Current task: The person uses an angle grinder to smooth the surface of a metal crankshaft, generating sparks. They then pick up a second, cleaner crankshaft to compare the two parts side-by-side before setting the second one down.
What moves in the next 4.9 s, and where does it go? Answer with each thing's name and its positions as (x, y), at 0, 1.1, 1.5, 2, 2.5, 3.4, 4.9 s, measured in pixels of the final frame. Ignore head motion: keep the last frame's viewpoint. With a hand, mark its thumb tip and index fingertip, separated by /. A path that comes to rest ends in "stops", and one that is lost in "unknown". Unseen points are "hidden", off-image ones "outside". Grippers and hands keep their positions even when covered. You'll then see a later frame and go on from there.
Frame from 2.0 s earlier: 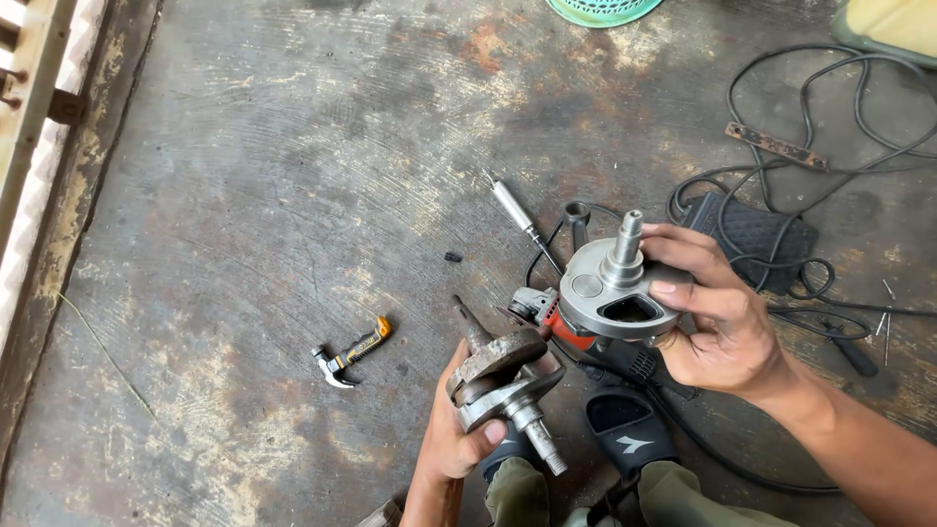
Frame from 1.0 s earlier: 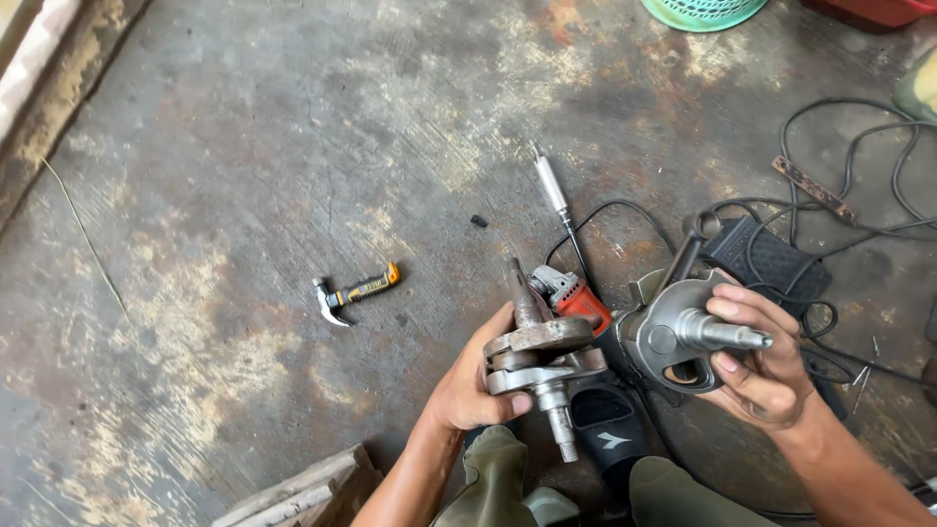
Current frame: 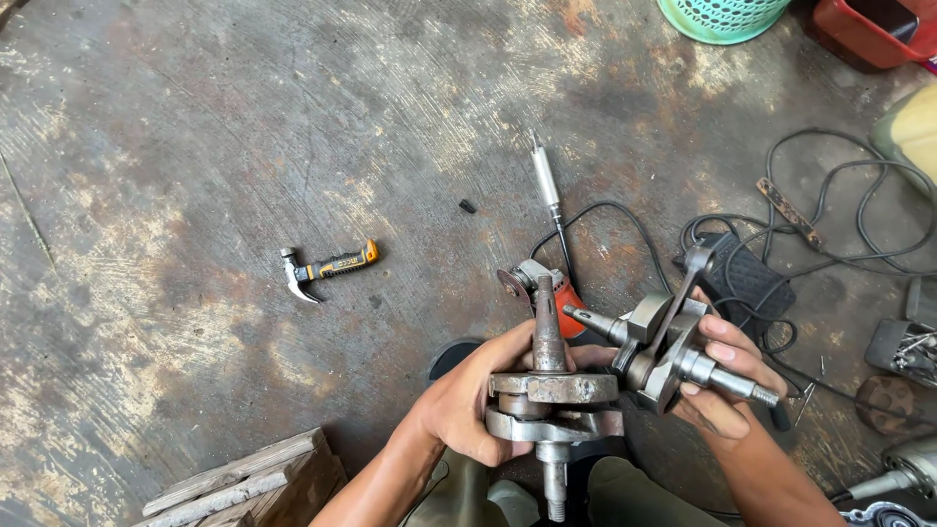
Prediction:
rusty worn crankshaft with connecting rod: (552, 405) (532, 346) (526, 334) (520, 331) (525, 316) (525, 308) (537, 320)
clean shiny crankshaft with connecting rod: (662, 351) (678, 330) (677, 328) (687, 327) (691, 320) (686, 322) (696, 311)
left hand: (516, 456)/(580, 332) (529, 396)/(538, 302) (518, 382)/(523, 303) (505, 376)/(491, 299) (533, 365)/(512, 296) (539, 350)/(512, 276) (553, 367)/(523, 280)
right hand: (629, 360)/(699, 391) (643, 315)/(687, 346) (646, 314)/(689, 346) (659, 305)/(699, 344) (666, 314)/(725, 330) (653, 319)/(716, 324) (669, 318)/(736, 310)

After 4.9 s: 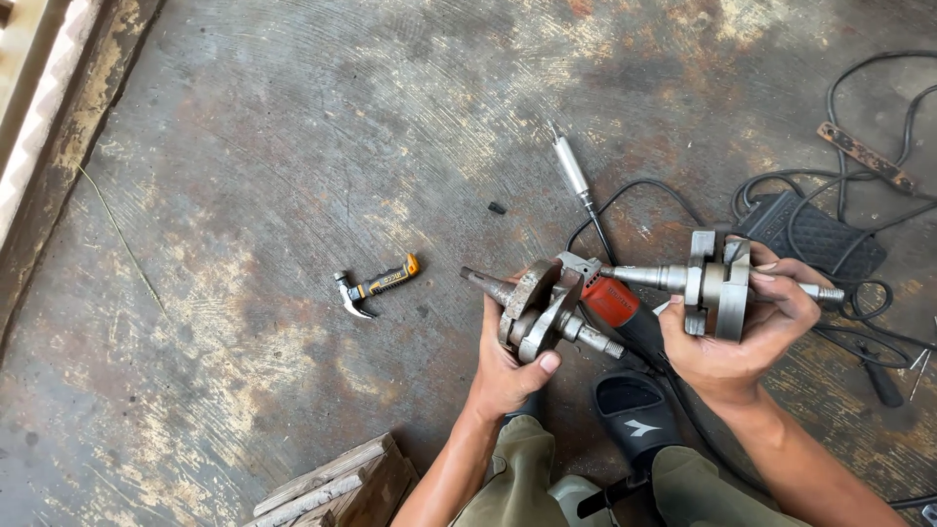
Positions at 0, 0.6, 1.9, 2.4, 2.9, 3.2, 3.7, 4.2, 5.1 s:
rusty worn crankshaft with connecting rod: (542, 310) (548, 307) (555, 309) (553, 309) (555, 307) (558, 310) (555, 308) (565, 317) (563, 322)
clean shiny crankshaft with connecting rod: (716, 284) (712, 280) (692, 297) (693, 291) (698, 289) stops
left hand: (559, 358)/(528, 271) (564, 359)/(535, 270) (552, 355)/(550, 279) (552, 358)/(546, 277) (590, 359)/(536, 271) (611, 358)/(529, 290) (605, 347)/(525, 289) (608, 371)/(531, 293) (608, 374)/(530, 300)
right hand: (690, 294)/(758, 279) (687, 290)/(760, 272) (664, 294)/(724, 310) (663, 291)/(724, 305) (664, 296)/(731, 293) (682, 283)/(742, 287) (681, 281)/(739, 283) (672, 285)/(735, 278) (667, 292)/(740, 287)

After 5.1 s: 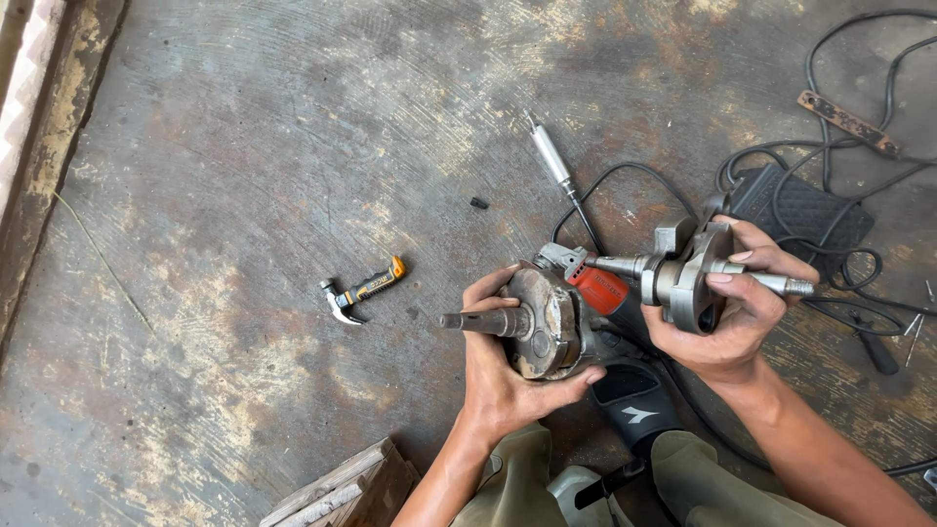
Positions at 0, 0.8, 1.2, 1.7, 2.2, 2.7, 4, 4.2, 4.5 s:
clean shiny crankshaft with connecting rod: (688, 274) (691, 270) (691, 267) (690, 263) (686, 263) (684, 262) stops
left hand: (596, 373)/(511, 302) (596, 371)/(513, 304) (593, 361)/(525, 306) (583, 353)/(540, 311) (586, 360)/(539, 309) (577, 371)/(540, 308) (580, 364)/(535, 300) (593, 372)/(526, 305) (589, 379)/(538, 285)
right hand: (656, 282)/(727, 277) (659, 287)/(730, 269) (660, 282)/(728, 261) (666, 278)/(729, 256) (668, 278)/(725, 256) (668, 277)/(722, 252) (665, 281)/(722, 249) stops

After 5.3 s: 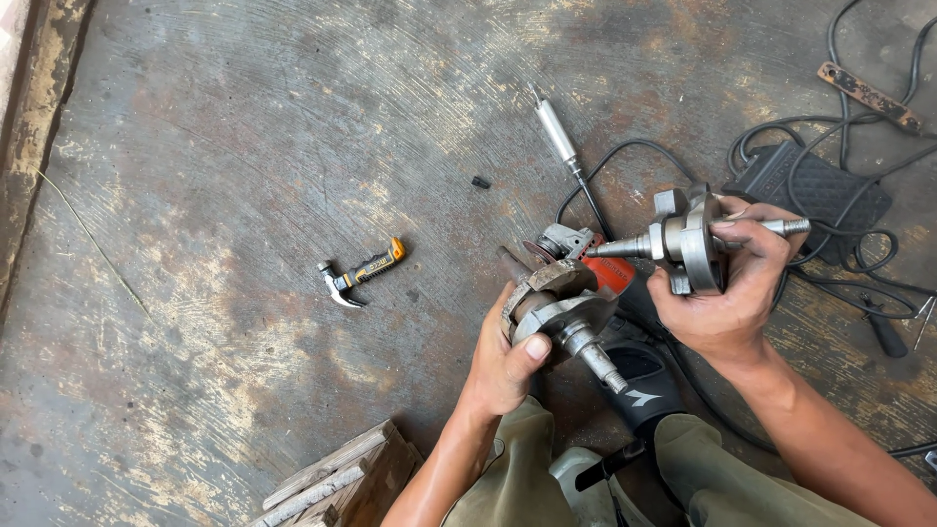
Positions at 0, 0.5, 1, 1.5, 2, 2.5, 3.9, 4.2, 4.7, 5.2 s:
rusty worn crankshaft with connecting rod: (559, 310) (563, 309) (558, 308) (544, 280) (530, 261) (527, 259) (547, 282) (557, 285) (566, 286) (576, 266)
clean shiny crankshaft with connecting rod: (687, 239) (689, 237) (690, 230) (684, 155) (674, 119) (645, 127) (617, 129) stops
left hand: (547, 343)/(553, 288) (539, 331)/(569, 291) (582, 361)/(547, 268) (564, 332)/(536, 267) (538, 302)/(520, 244) (532, 294)/(519, 244) (530, 329)/(538, 258) (532, 290)/(555, 258) (546, 285)/(564, 265) (529, 290)/(558, 233)
right hand: (671, 262)/(726, 224) (672, 262)/(727, 223) (676, 254)/(722, 211) (674, 174)/(707, 129) (689, 133)/(670, 99) (664, 130)/(641, 117) (595, 270)/(572, 230) (592, 282)/(582, 244) (585, 294)/(560, 258) (598, 265)/(590, 273)

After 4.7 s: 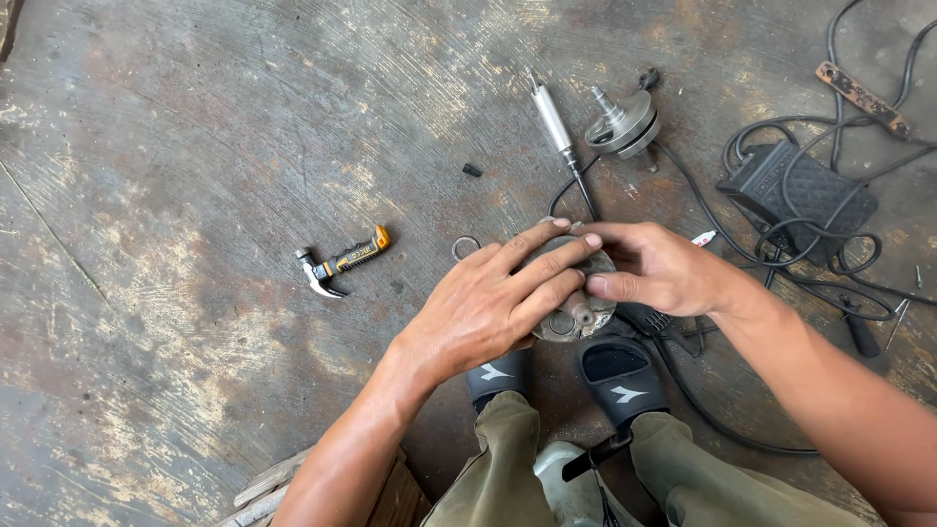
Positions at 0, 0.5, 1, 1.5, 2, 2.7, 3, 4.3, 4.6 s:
rusty worn crankshaft with connecting rod: (572, 290) (586, 271) (588, 267) (587, 270) (587, 273) (596, 265) (596, 267) (605, 247) (609, 242)
left hand: (555, 291)/(577, 271) (535, 294)/(571, 238) (544, 298)/(568, 249) (559, 306)/(570, 251) (569, 311)/(569, 255) (557, 309)/(555, 218) (571, 327)/(553, 229) (535, 307)/(522, 269) (557, 322)/(542, 301)
right hand: (590, 297)/(562, 258) (608, 270)/(597, 276) (627, 263)/(596, 265) (630, 236)/(591, 277) (639, 232)/(585, 267) (622, 261)/(603, 261) (628, 251)/(601, 265) (645, 233)/(609, 250) (646, 230)/(607, 240)

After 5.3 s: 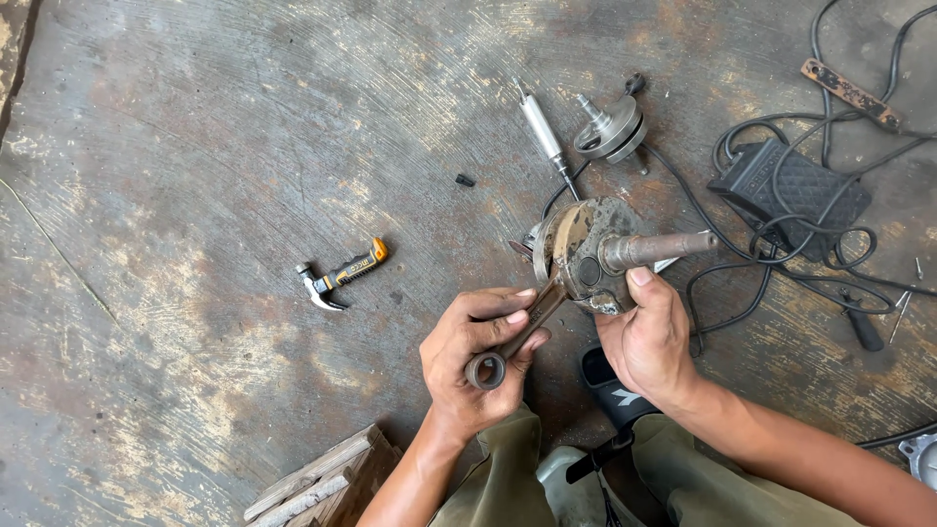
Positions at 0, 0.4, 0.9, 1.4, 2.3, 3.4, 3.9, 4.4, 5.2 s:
left hand: (540, 331)/(525, 317) (546, 342)/(526, 330) (544, 340)/(523, 326) (541, 340)/(523, 326) (546, 341)/(526, 322) (514, 308)/(499, 296) (498, 287)/(483, 276) stops
right hand: (636, 266)/(602, 247) (632, 277)/(598, 252) (630, 274)/(598, 253) (627, 270)/(591, 252) (625, 269)/(587, 255) (621, 275)/(596, 244) stops

